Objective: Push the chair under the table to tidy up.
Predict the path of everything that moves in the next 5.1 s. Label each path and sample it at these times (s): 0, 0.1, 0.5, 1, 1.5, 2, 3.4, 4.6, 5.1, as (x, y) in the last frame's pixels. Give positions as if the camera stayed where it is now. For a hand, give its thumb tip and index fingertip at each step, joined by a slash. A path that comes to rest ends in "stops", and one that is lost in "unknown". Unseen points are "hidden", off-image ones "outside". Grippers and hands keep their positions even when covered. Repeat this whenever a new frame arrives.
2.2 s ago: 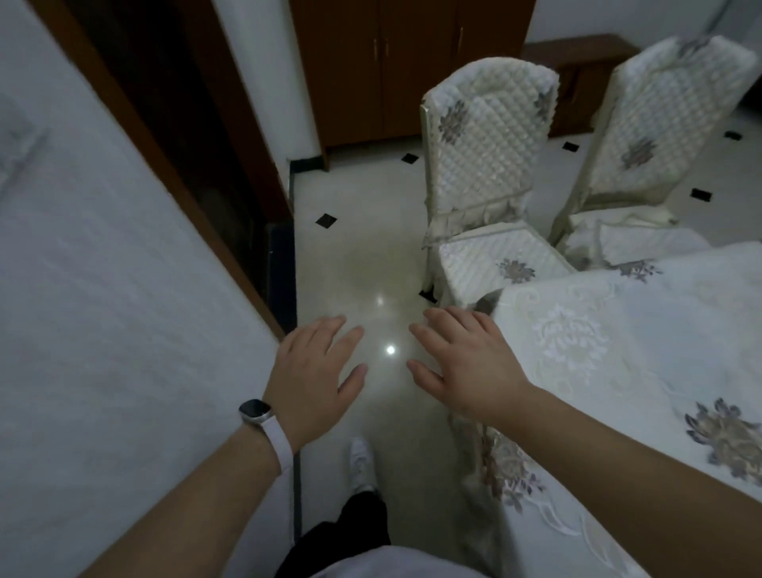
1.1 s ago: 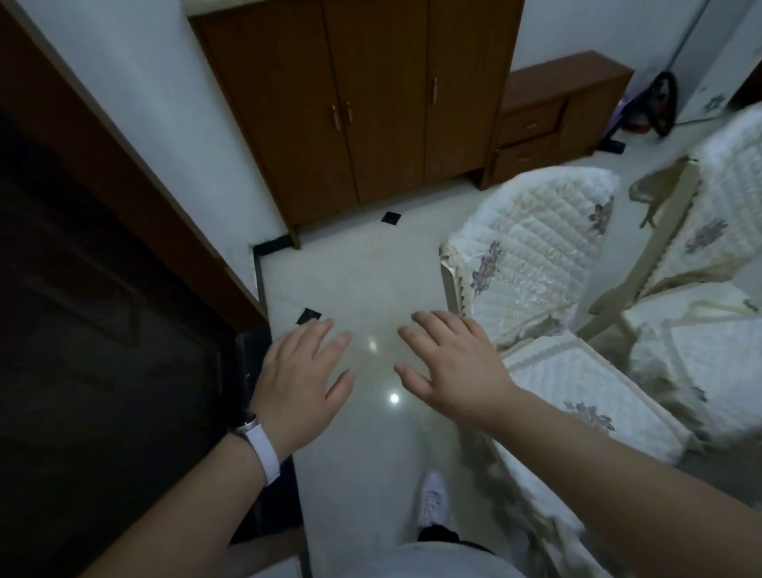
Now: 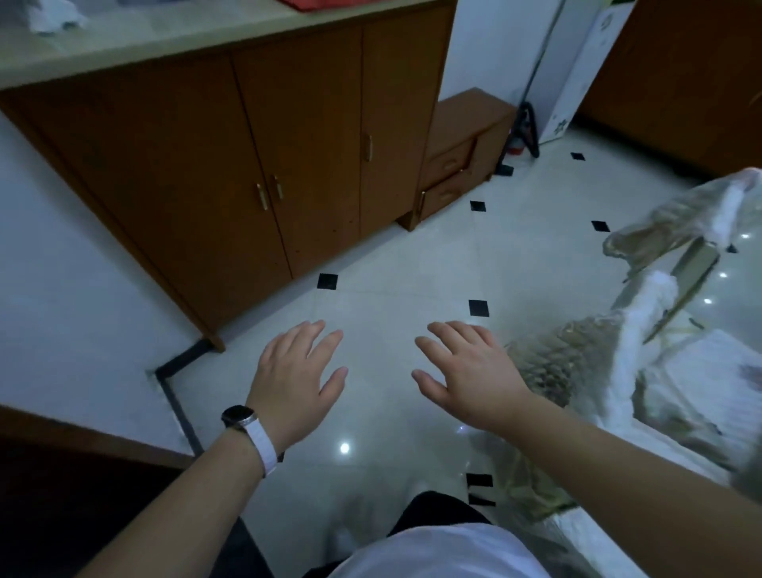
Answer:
chair with white quilted cover: (583, 399) (583, 399) (583, 399) (583, 399) (583, 399) (583, 399) (623, 450) (718, 477) (742, 487)
left hand: (338, 369)/(331, 341) (340, 347)/(335, 321) (369, 248)/(367, 231) (478, 179)/(484, 165) (598, 206)/(619, 201) (635, 248)/(664, 263) (721, 316)/(728, 331) outside outside
right hand: (420, 371)/(429, 344) (417, 348)/(426, 324) (413, 252)/(420, 241) (514, 190)/(526, 186) (613, 244)/(634, 254) (624, 291)/(643, 323) (712, 352)/(710, 400) outside outside

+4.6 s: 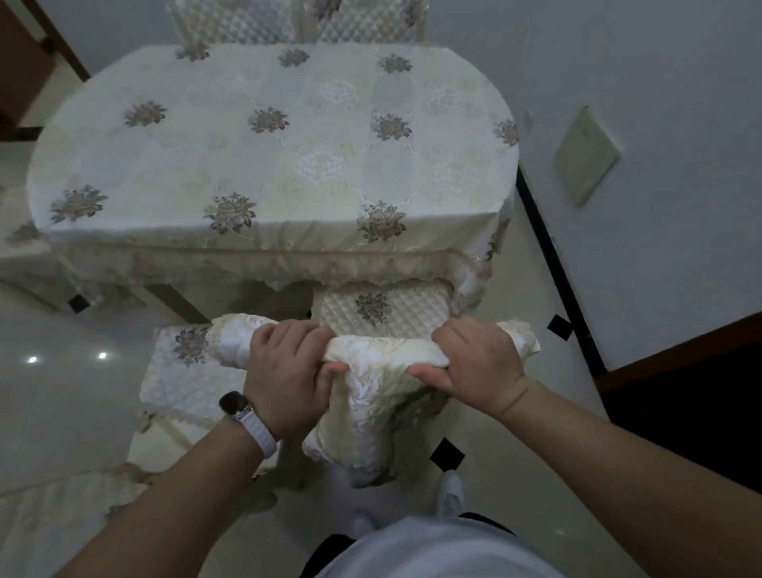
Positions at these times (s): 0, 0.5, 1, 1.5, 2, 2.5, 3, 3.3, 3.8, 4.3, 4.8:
chair with white quilted cover: (379, 358) (356, 342) (385, 303) (405, 264) (401, 255) (400, 260) (402, 265) (401, 267) (331, 314) stops
left hand: (341, 348)/(329, 339) (326, 327)/(320, 316) (368, 272)/(349, 265) (395, 224)/(374, 226) (392, 215)/(374, 216) (396, 224)/(384, 220) (396, 219)/(384, 225) (394, 230)/(380, 226) (346, 291)/(333, 278) outside outside
right hand: (411, 356)/(448, 345) (398, 322)/(437, 321) (437, 252)/(456, 267) (448, 211)/(469, 226) (440, 203)/(459, 214) (436, 214)/(449, 221) (436, 231)/(445, 224) (437, 231)/(443, 226) (400, 272)/(389, 255) outside/(208, 521) outside

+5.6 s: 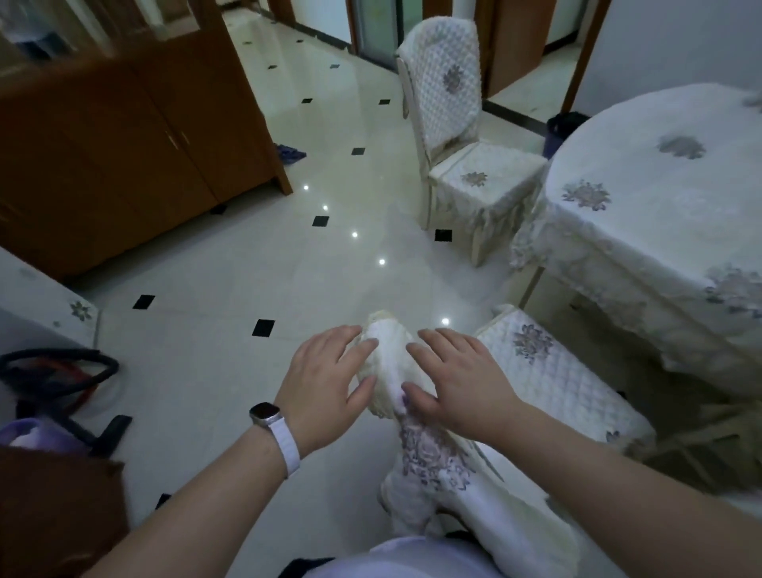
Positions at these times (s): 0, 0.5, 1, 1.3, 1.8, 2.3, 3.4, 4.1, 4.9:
chair with white quilted cover: (488, 441) (488, 441) (488, 441) (477, 439) (466, 435) (478, 424) (577, 344) (638, 298) (670, 288)
left hand: (368, 376)/(367, 345) (409, 340)/(424, 318) (386, 381)/(412, 369) (390, 398)/(414, 383) (397, 414)/(416, 389) (425, 385)/(433, 364) (575, 277)/(566, 271) (659, 235)/(643, 231) (680, 242)/(660, 242)
right hand: (411, 386)/(419, 353) (441, 371)/(466, 356) (427, 443)/(466, 446) (424, 471)/(467, 470) (444, 485)/(476, 472) (468, 451)/(502, 450) (625, 331)/(655, 338) (718, 283)/(742, 286) (731, 285)/(756, 287)

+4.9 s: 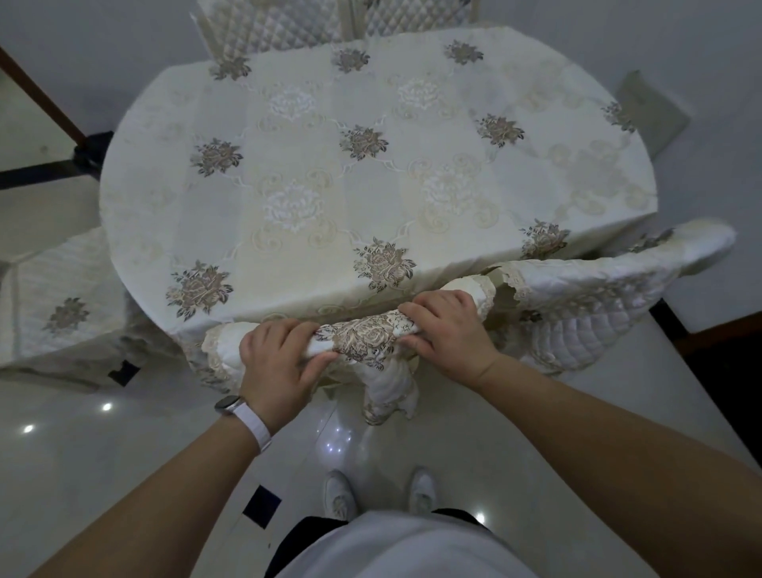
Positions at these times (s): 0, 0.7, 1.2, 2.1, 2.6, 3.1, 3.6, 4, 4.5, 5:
left hand: (332, 344)/(314, 332) (357, 350)/(336, 333) (342, 357)/(332, 336) outside outside outside outside outside outside outside
right hand: (398, 333)/(407, 308) (415, 331)/(421, 310) (400, 349)/(386, 318) outside outside outside outside outside outside outside

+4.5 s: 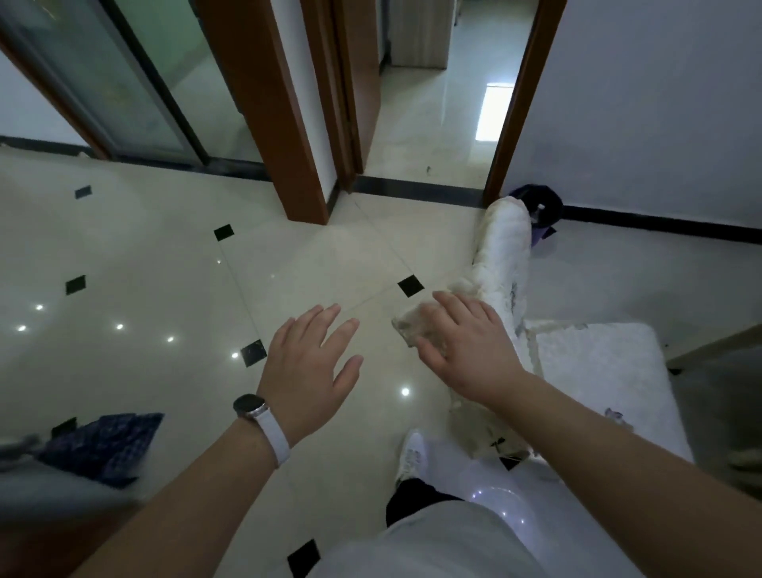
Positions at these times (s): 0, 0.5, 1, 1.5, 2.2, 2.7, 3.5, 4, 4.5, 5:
chair with white quilted cover: (530, 346) (530, 346) (530, 346) (515, 385) (526, 381) (588, 382) (660, 399) (690, 399) (671, 412) (680, 415)
left hand: (353, 357)/(348, 326) (447, 238)/(452, 218) (490, 225)/(510, 219) (485, 253)/(504, 259) (498, 259)/(519, 262) (604, 222)/(621, 232) (757, 232)/outside outside outside outside
right hand: (422, 339)/(426, 314) (471, 260)/(483, 248) (484, 264)/(513, 259) (478, 297)/(508, 315) (501, 295)/(522, 325) (608, 268)/(631, 299) outside outside outside outside

